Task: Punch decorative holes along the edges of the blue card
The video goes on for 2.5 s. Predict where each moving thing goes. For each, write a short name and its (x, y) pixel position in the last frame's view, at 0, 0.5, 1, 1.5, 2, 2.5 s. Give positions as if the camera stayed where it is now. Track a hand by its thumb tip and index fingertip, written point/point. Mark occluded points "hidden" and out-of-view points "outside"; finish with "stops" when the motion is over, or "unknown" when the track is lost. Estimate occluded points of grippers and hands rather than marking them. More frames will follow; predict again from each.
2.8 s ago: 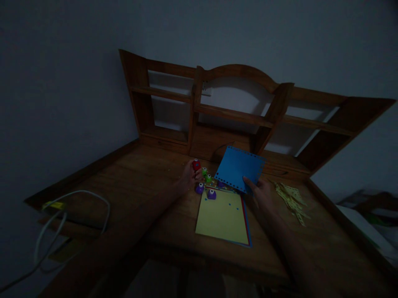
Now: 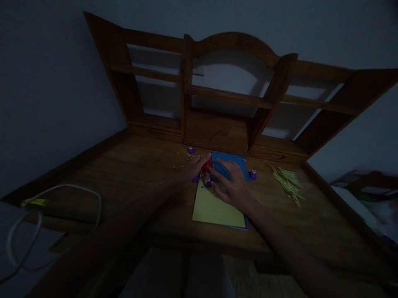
left hand: (211, 153)/(212, 172) (210, 154)/(210, 171) (211, 155)/(211, 172) (213, 159)/(211, 163) (209, 169)/(212, 160) (206, 151)/(207, 159)
right hand: (216, 184)/(210, 169) (215, 185)/(210, 169) (215, 185)/(209, 169) (218, 182)/(213, 170) (225, 174)/(221, 166) (228, 173)/(222, 166)

